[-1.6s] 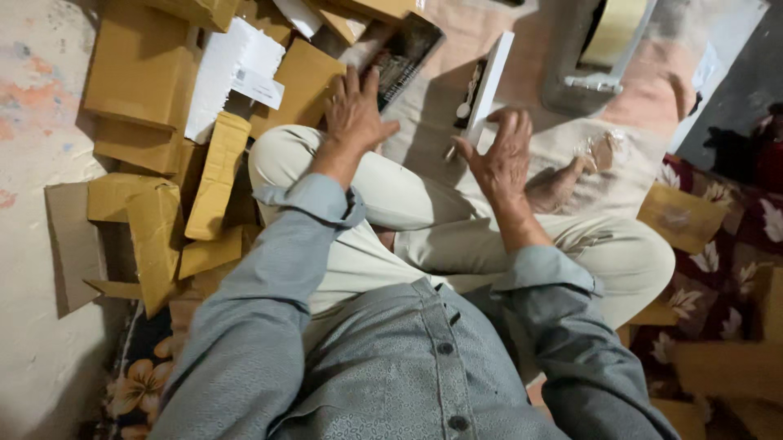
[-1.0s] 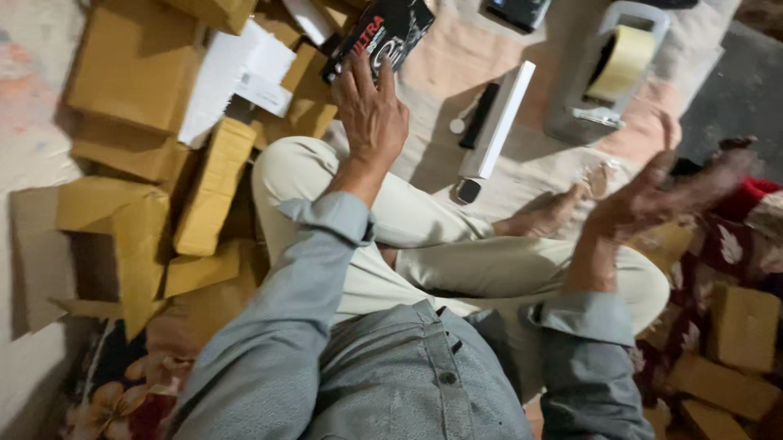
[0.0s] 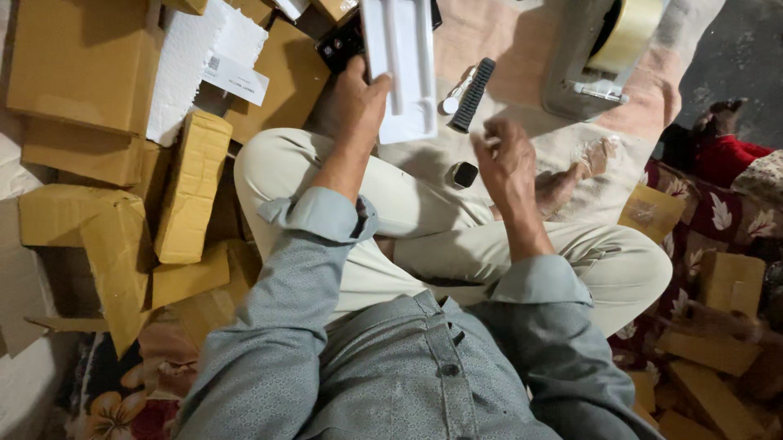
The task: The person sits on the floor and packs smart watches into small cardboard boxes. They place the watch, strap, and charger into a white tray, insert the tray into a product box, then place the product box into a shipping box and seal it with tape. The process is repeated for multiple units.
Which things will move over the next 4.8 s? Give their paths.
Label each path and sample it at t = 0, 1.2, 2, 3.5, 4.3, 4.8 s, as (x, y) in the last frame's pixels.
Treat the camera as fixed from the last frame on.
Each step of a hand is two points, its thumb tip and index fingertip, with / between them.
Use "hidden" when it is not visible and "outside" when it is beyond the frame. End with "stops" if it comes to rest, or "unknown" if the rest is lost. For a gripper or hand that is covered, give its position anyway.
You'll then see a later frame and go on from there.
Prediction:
white plastic watch tray: (400, 67) (407, 64) (468, 110) (459, 131) (456, 145) (456, 167)
smart watch body: (465, 174) (468, 153) hidden (482, 96) (458, 94) (457, 120)
left hand: (394, 71)/(387, 64) (387, 58)/(383, 59) (428, 91)/(409, 75) (445, 97)/(444, 97) (448, 109)/(442, 113) (444, 125)/(440, 124)
right hand: (467, 145)/(481, 128) (461, 165)/(477, 141) (477, 145)/(476, 144) (494, 95)/(497, 93) (464, 119)/(468, 108) (505, 134)/(502, 133)

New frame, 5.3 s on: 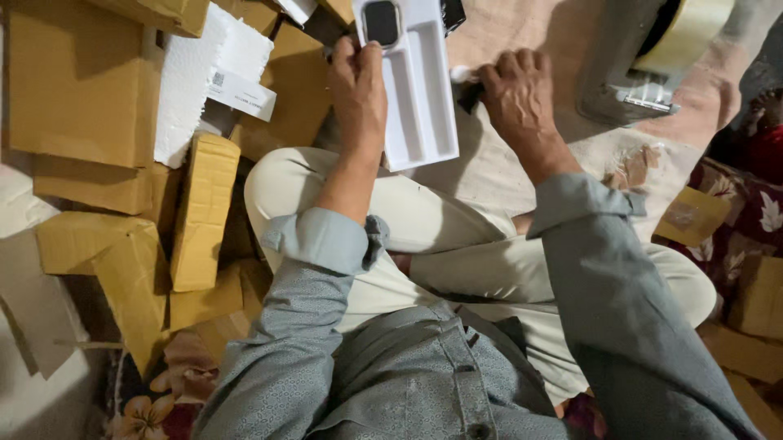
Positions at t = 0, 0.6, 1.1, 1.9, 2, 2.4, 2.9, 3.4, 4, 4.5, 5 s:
white plastic watch tray: (410, 79) (484, 112) (476, 91) (476, 91) (476, 91) (476, 91) (476, 91) (476, 91) (476, 91) (476, 91) (478, 81)
smart watch body: (380, 22) (490, 64) (476, 44) (476, 44) (476, 44) (476, 44) (476, 44) (476, 44) (476, 44) (476, 44) (474, 32)
white charger cable: (461, 75) (551, 116) (562, 133) (465, 85) (463, 84) (463, 84) (463, 84) (463, 84) (463, 84) (463, 84) (464, 75)
long black ribbed strap: (471, 94) (525, 157) (525, 157) (525, 157) (524, 155) (520, 150) (518, 137) (484, 110) (480, 112) (480, 112) (486, 103)
short black strap with buckle: (524, 127) (524, 127) (524, 127) (524, 127) (524, 127) (524, 127) (524, 127) (524, 129) (525, 132) (492, 94) (494, 81)
left hand: (371, 45)/(371, 48) (460, 123)/(440, 95) (449, 110)/(439, 96) (416, 76)/(404, 77) (414, 75)/(404, 78) (438, 116)/(435, 111) (434, 106)/(427, 98) (433, 108)/(425, 98) (431, 113)/(418, 105) (433, 114)/(420, 104) (426, 129)/(436, 110)
right hand: (481, 81)/(488, 77) (547, 145)/(551, 147) (549, 158)/(557, 161) (470, 105)/(480, 107) (502, 121)/(511, 119) (506, 167)/(528, 169) (509, 154)/(521, 149) (488, 117)/(511, 112) (523, 144)/(530, 147) (500, 108)/(501, 109) (495, 117)/(506, 111)

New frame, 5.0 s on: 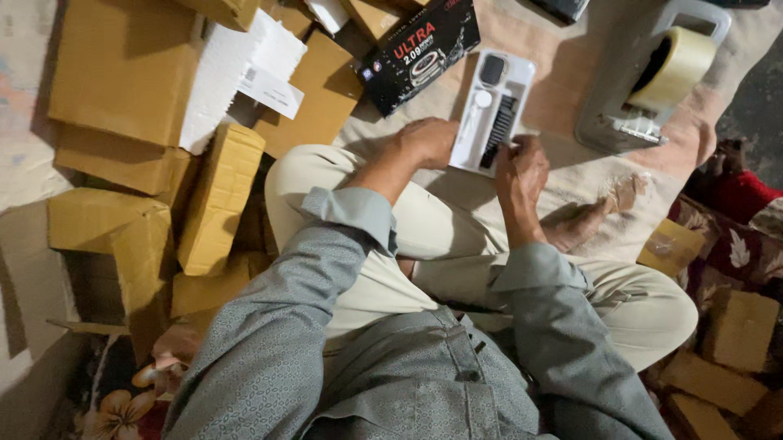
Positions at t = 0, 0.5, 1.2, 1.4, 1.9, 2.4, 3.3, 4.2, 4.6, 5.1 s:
black ULTRA smart watch box lid: (420, 55) (420, 55) (420, 55) (420, 55) (420, 55) (460, 50) (540, 174) (467, 126) (426, 92) (411, 97)
white plastic watch tray: (492, 112) (525, 122) stops
smart watch body: (492, 70) (521, 77) stops
white charger cable: (480, 105) (507, 110) stops
long black ribbed strap: (498, 132) (519, 133) stops
short black strap with buckle: (505, 114) (532, 121) stops
left hand: (443, 150)/(452, 134) (455, 142)/(468, 124) (423, 187)/(426, 186) (424, 183)/(427, 183) (438, 147)/(432, 133) (425, 72)/(425, 56) (501, 210)/(491, 201) (474, 130)/(449, 102) (383, 71)/(445, 68) (365, 68)/(431, 49)
right hand: (507, 144)/(517, 140) (547, 209)/(553, 204) (512, 240)/(515, 238) (515, 235)/(518, 233) (501, 216)/(499, 211) (495, 209)/(499, 210) (591, 194)/(557, 180) (512, 182)/(498, 188) (478, 174)/(476, 185) (486, 203)/(472, 200)

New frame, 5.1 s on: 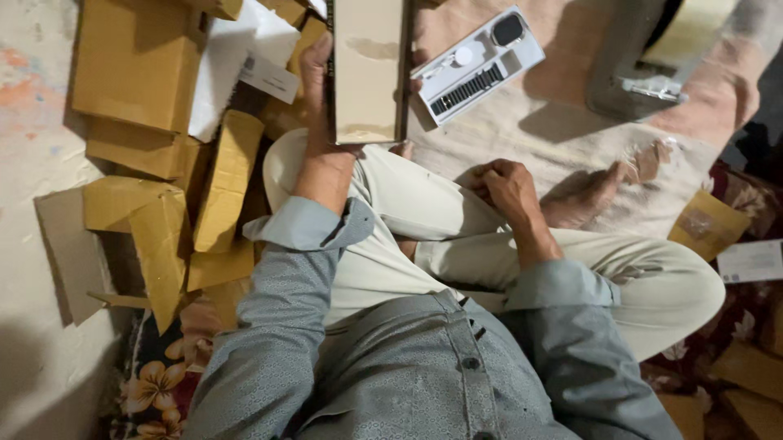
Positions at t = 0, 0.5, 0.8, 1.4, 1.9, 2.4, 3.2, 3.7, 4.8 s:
black ULTRA smart watch box lid: (369, 64) (372, 70) (374, 72) (377, 74) (379, 73) (402, 68) (419, 25) (498, 60) (526, 82)
white plastic watch tray: (477, 67) (477, 67) (477, 67) (477, 67) (477, 67) (477, 67) (494, 65) (524, 106) hidden
smart watch body: (507, 29) (507, 29) (507, 29) (507, 29) (507, 29) (507, 29) (537, 46) (557, 76) hidden
white charger cable: (458, 60) (458, 60) (458, 60) (458, 60) (458, 60) (458, 60) (495, 43) hidden hidden
long black ribbed strap: (464, 92) (464, 92) (464, 92) (464, 92) (464, 92) (464, 92) (470, 85) (505, 108) hidden
left hand: (323, 38)/(397, 9) (330, 43)/(397, 15) (333, 44)/(399, 19) (334, 44)/(403, 21) (341, 43)/(407, 21) (386, 48)/(426, 36) (413, 14)/outside (486, 113)/(505, 24) (510, 116)/(565, 70)
right hand: (488, 175)/(474, 172) (486, 175)/(473, 173) (486, 175)/(474, 174) (485, 173)/(473, 172) (484, 173)/(473, 173) (484, 173)/(474, 174) (476, 106)/(488, 62) (541, 167)/(549, 148) (532, 158)/(535, 149)

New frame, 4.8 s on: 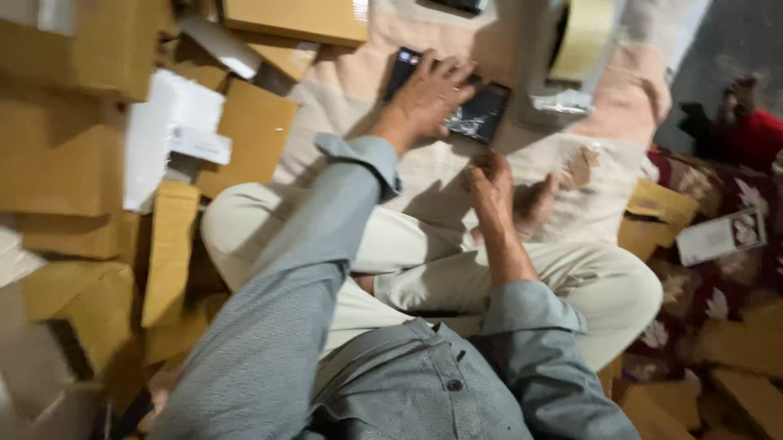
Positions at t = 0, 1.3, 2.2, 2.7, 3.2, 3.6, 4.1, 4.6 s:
black ULTRA smart watch box lid: (450, 98) (433, 145) (417, 136) (451, 115) (462, 117) (458, 133) (481, 136) (499, 161)
small brown cardboard shipping box: (80, 43) (80, 43) (80, 43) (80, 43) (96, 30) (390, 105) (425, 115) (426, 111)
left hand: (443, 132)/(481, 81) (394, 164)/(383, 141) (345, 151)/(329, 143) (343, 143)/(330, 134) (103, 35)/(95, 24) (433, 163)/(397, 138) (388, 149)/(349, 112) (388, 165)/(390, 147)
right hand: (473, 167)/(476, 158) (445, 167)/(466, 157) (386, 195)/(385, 162) (411, 172)/(416, 140) (420, 172)/(421, 140) (470, 141)/(477, 126) (465, 161)/(518, 139) (521, 170)/(541, 158)

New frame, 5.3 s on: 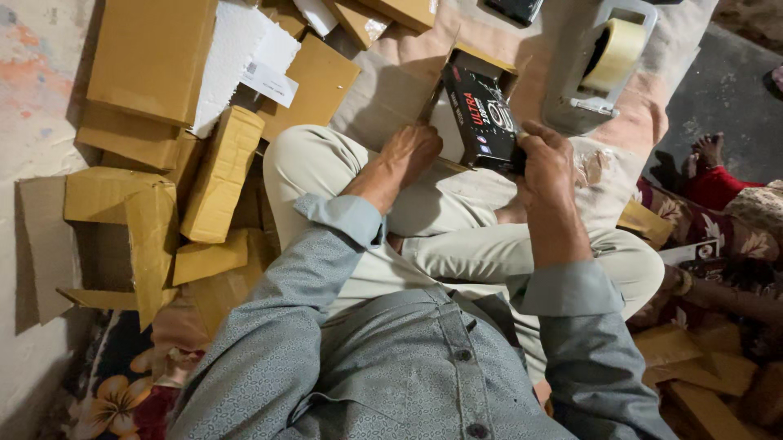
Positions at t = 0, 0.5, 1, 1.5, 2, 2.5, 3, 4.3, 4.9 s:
small brown cardboard shipping box: (471, 104) (480, 94) (482, 97) (490, 107) (489, 113) (488, 108) (488, 115) (481, 104) (491, 74)
left hand: (430, 146)/(429, 149) (436, 155)/(434, 157) (439, 156)/(439, 149) (441, 166)/(443, 140) (439, 158)/(443, 123) (441, 147)/(440, 149) (446, 148)/(455, 103) (466, 170)/(483, 105) (527, 103)/(527, 58)
right hand: (523, 133)/(521, 122) (514, 116)/(523, 103) (486, 126)/(496, 119) (483, 145)/(483, 153) (488, 142)/(489, 150) (471, 142)/(489, 140) (508, 116)/(531, 86) (492, 163)/(510, 129) (605, 97)/(600, 108)

